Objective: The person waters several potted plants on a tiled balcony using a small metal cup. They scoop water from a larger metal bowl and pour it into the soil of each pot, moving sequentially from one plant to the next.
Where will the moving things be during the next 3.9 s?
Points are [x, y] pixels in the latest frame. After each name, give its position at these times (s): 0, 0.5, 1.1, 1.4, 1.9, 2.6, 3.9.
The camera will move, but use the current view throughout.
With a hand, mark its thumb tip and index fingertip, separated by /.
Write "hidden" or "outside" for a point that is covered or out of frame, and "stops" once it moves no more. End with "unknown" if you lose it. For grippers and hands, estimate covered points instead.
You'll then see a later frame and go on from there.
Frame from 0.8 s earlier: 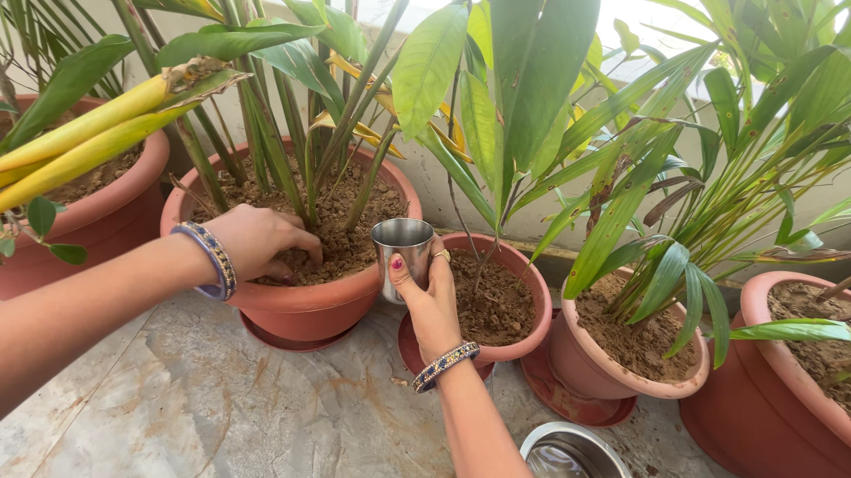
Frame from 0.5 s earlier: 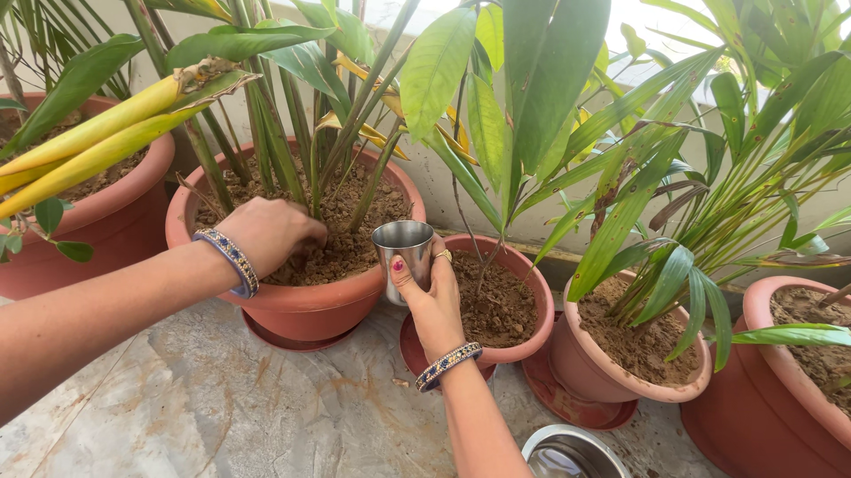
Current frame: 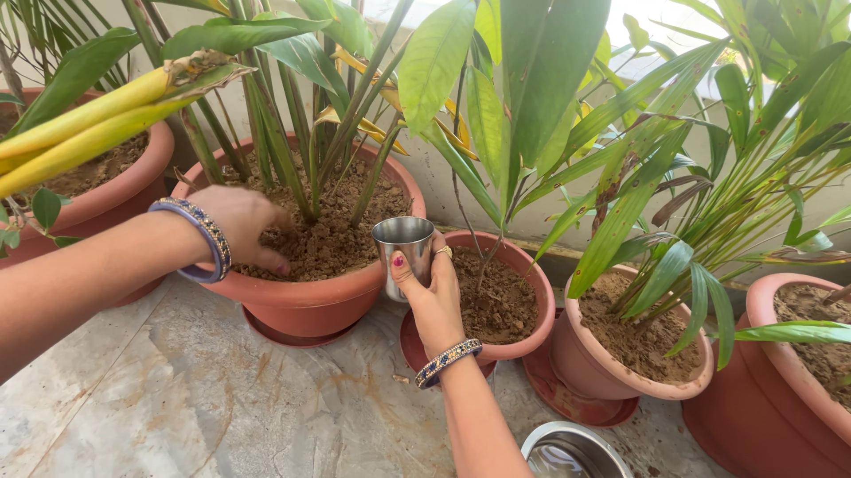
small steel cup: [403, 255] [410, 251] [377, 218] [372, 220] [380, 219] [376, 219] [370, 224]
left hand: [284, 268]/[288, 230] [275, 252]/[289, 230] [305, 263]/[300, 207] [299, 259]/[287, 225] [328, 222]/[336, 205] [318, 254]/[335, 241] [257, 272]/[291, 267]
right hand: [394, 255]/[412, 228] [398, 247]/[411, 224] [363, 221]/[387, 200] [359, 224]/[391, 197] [371, 219]/[388, 200] [368, 220]/[386, 198] [357, 224]/[383, 201]

